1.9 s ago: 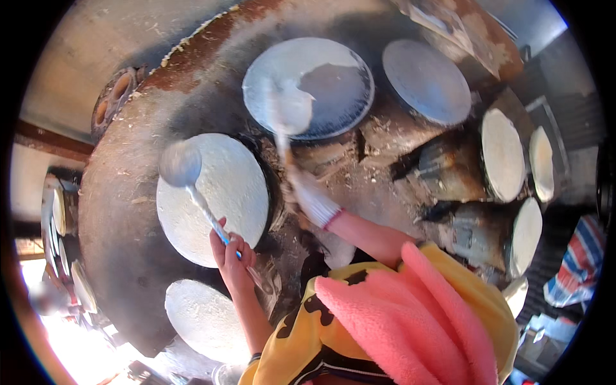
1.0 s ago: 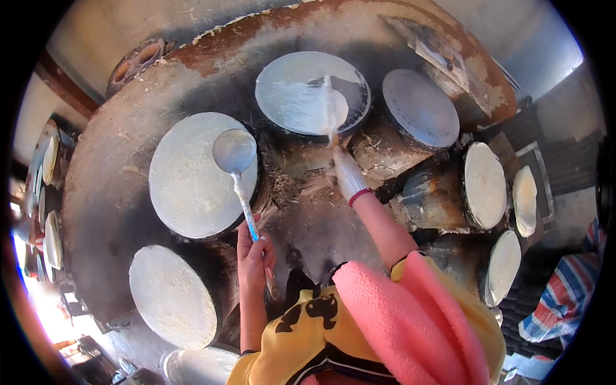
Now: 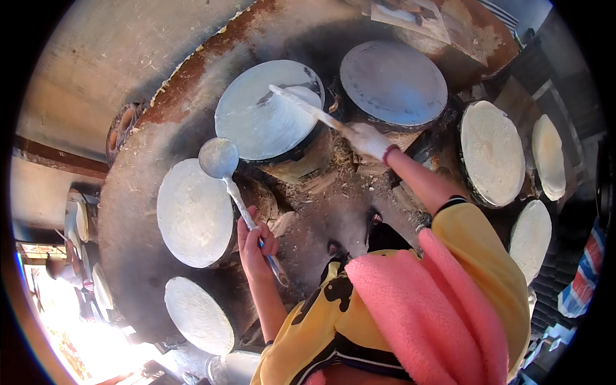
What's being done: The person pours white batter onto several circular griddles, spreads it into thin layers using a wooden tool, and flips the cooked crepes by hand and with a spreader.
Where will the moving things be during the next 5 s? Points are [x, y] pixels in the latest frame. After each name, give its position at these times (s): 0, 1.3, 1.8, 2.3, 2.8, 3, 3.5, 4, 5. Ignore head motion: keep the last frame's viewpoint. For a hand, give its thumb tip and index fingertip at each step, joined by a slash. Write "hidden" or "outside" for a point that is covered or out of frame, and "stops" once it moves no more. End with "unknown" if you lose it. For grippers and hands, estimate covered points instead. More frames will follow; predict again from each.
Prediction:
metal ladle with blue-trimmed handle: [236, 197] [225, 163] [237, 116] [233, 148] [218, 111] [218, 30] [389, 81] [388, 61] [339, 70]
long flat spreader with wooden handle: [316, 113] [295, 118] [296, 98] [286, 129] [315, 108] [267, 157] [421, 99] [417, 92] [402, 69]
left hand: [259, 226]/[252, 206] [231, 180]/[236, 166] [233, 127]/[241, 122] [237, 162]/[239, 160] [206, 138]/[224, 124] [188, 72]/[216, 57] [389, 95]/[390, 89] [377, 78]/[384, 61] [335, 82]/[340, 75]
right hand: [342, 123]/[349, 141] [305, 143]/[310, 136] [310, 120]/[308, 116] [301, 147]/[302, 139] [316, 137]/[320, 126] [294, 177]/[291, 172] [418, 127]/[413, 126] [411, 118]/[414, 117] [418, 92]/[417, 90]

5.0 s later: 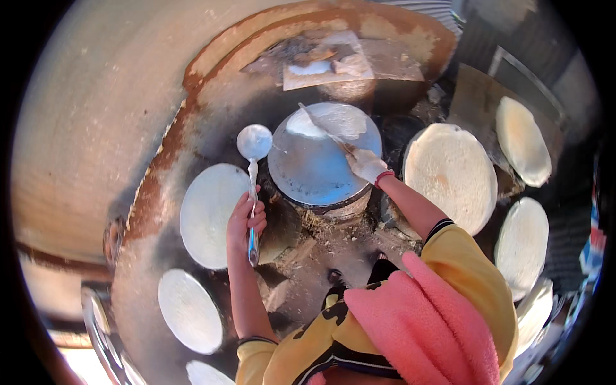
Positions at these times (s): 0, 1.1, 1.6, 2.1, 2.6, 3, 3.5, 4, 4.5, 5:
metal ladle with blue-trimmed handle: [253, 181] [289, 231] [207, 208] [216, 277] [247, 246] [271, 236] [291, 200] [286, 180] [273, 229] [274, 221]
long flat spreader with wooden handle: [330, 135] [309, 170] [308, 202] [334, 205] [354, 197] [349, 208] [370, 165] [357, 165] [353, 161] [353, 178]
left hand: [252, 196]/[257, 184] [300, 270]/[292, 249] [228, 241]/[219, 221] [241, 309]/[231, 291] [268, 280]/[262, 261] [291, 272]/[284, 251] [307, 234]/[301, 214] [283, 208]/[289, 194] [273, 257]/[277, 240] [277, 239]/[282, 225]
right hand: [351, 154]/[352, 149] [344, 176]/[335, 170] [306, 231]/[305, 226] [330, 237]/[330, 230] [363, 235]/[362, 230] [364, 235]/[363, 233] [384, 196]/[385, 193] [357, 185]/[358, 172] [361, 180]/[363, 169] [359, 192]/[359, 184]

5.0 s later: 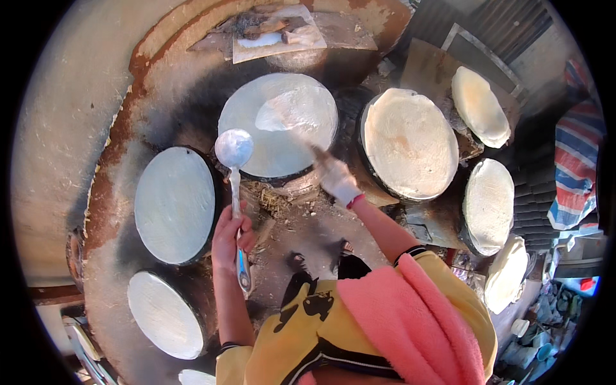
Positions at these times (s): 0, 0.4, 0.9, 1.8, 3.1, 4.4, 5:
metal ladle with blue-trimmed handle: [235, 193] [236, 147] [224, 176] [271, 219] [352, 209] [433, 260] [423, 240]
long flat spreader with wooden handle: [310, 144] [308, 138] [259, 169] [291, 176] [342, 234] [420, 284] [410, 253]
large round cooked crepe: [410, 143] [410, 143] [410, 143] [410, 143] [487, 182] [497, 206] [488, 206]
left hand: [240, 212]/[243, 196] [239, 147]/[240, 145] [233, 180]/[240, 176] [281, 223]/[287, 217] [347, 234]/[351, 222] [425, 290]/[427, 273] [415, 265]/[413, 252]
right hand: [318, 158]/[316, 150] [323, 171]/[316, 163] [279, 174]/[272, 165] [324, 194]/[317, 175] [508, 213]/[512, 207] [504, 227]/[504, 226] [502, 240]/[496, 238]

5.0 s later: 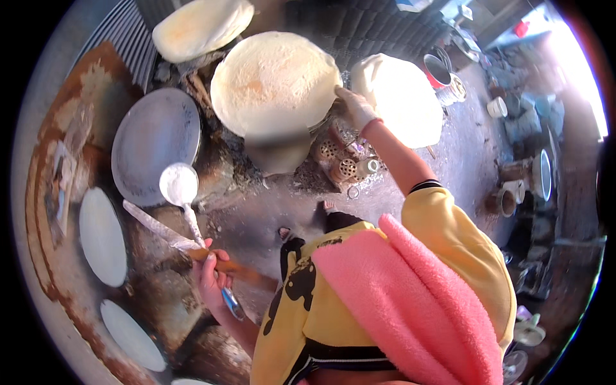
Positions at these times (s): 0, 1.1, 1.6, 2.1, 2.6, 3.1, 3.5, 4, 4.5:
metal ladle with blue-trimmed handle: [193, 225] [220, 177] [177, 197] [113, 303] [130, 335] [119, 330] [111, 324] [83, 307] [64, 266]
long flat spreader with wooden handle: [193, 249] [217, 202] [176, 226] [123, 319] [140, 349] [128, 341] [121, 337] [95, 325] [76, 291]
large round cooked crepe: [275, 85] [426, 59] [402, 104] [385, 92] stops
dark brown rag: hidden hidden hidden [54, 189] [54, 189] [54, 189] [39, 172] [96, 239] [183, 164]
left hand: [206, 253]/[204, 239] [218, 201]/[230, 188] [197, 236]/[198, 214] [131, 319]/[126, 306] [143, 349]/[139, 338] [129, 342]/[127, 332] [122, 338]/[120, 327] [100, 330]/[96, 315] [78, 296]/[76, 277]
right hand: [337, 86]/[334, 90] [463, 52]/[460, 47] [380, 119]/[387, 108] [196, 130]/[197, 112] [64, 190]/[63, 180] [60, 173]/[63, 167] [39, 148]/[43, 149] [102, 212]/[105, 209] [190, 159]/[198, 151]

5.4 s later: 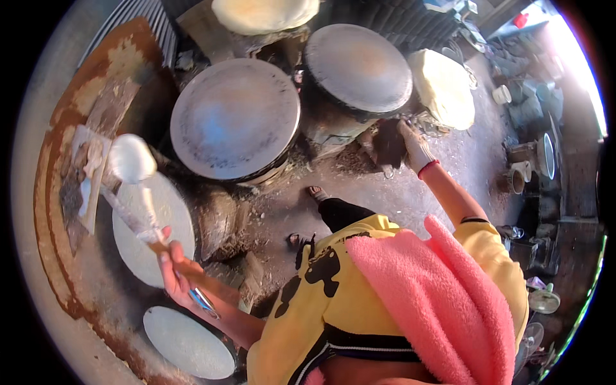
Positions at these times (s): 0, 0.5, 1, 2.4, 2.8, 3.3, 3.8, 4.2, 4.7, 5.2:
metal ladle with blue-trimmed handle: [150, 210] [223, 185] [169, 153] [394, 383] [441, 356] [436, 356] [444, 348] [442, 344] [448, 332] [447, 352]
long flat spreader with wooden handle: [157, 246] [227, 213] [182, 213] [404, 376] [447, 350] [443, 350] [452, 341] [447, 342] [427, 345] [429, 367]
dark brown rag: [389, 143] [329, 31] [339, 134] hidden hidden hidden hidden hidden hidden hidden
left hand: [162, 252]/[163, 229] [232, 221]/[235, 202] [193, 224]/[198, 193] [403, 377]/[394, 378] [446, 352]/[439, 352] [444, 351]/[436, 351] [450, 341]/[444, 343] [440, 342]/[437, 341] [448, 331]/[444, 330] [449, 348]/[445, 350]
right hand: [392, 147]/[391, 142] [321, 42]/[325, 40] [347, 130]/[346, 121] [288, 370]/[279, 358] [216, 367]/[211, 353] [315, 372]/[310, 360] outside [435, 344]/[433, 352] [425, 345]/[424, 339] [421, 365]/[428, 368]

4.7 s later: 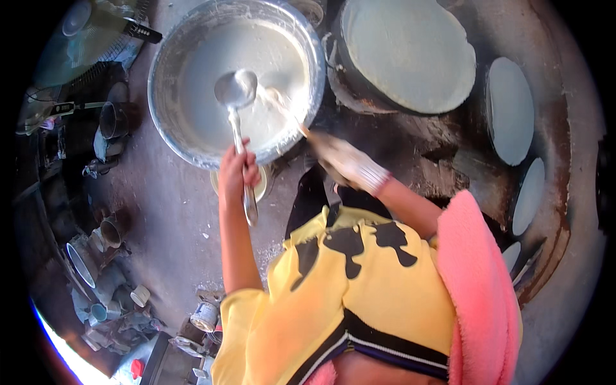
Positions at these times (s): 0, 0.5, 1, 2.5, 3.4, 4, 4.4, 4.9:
metal ladle with blue-trimmed handle: [238, 135] [235, 92] [83, 18] [462, 330] [438, 330] [470, 315] [452, 323] [474, 300]
long flat spreader with wooden handle: [298, 125] [303, 75] hidden [427, 325] [420, 328] [432, 328] [423, 334] [433, 326]
left hand: [244, 146]/[248, 139] [235, 106]/[245, 101] [94, 35]/[111, 26] [463, 327]/[455, 327] [443, 319]/[438, 329] [472, 305]/[473, 312] [452, 312]/[452, 319] [468, 295]/[472, 296]
right hand: [318, 145]/[312, 147] [337, 101]/[312, 77] outside [412, 322]/[411, 318] [421, 317]/[416, 322] [432, 323]/[427, 326] [417, 327]/[415, 331] [425, 323]/[426, 324]

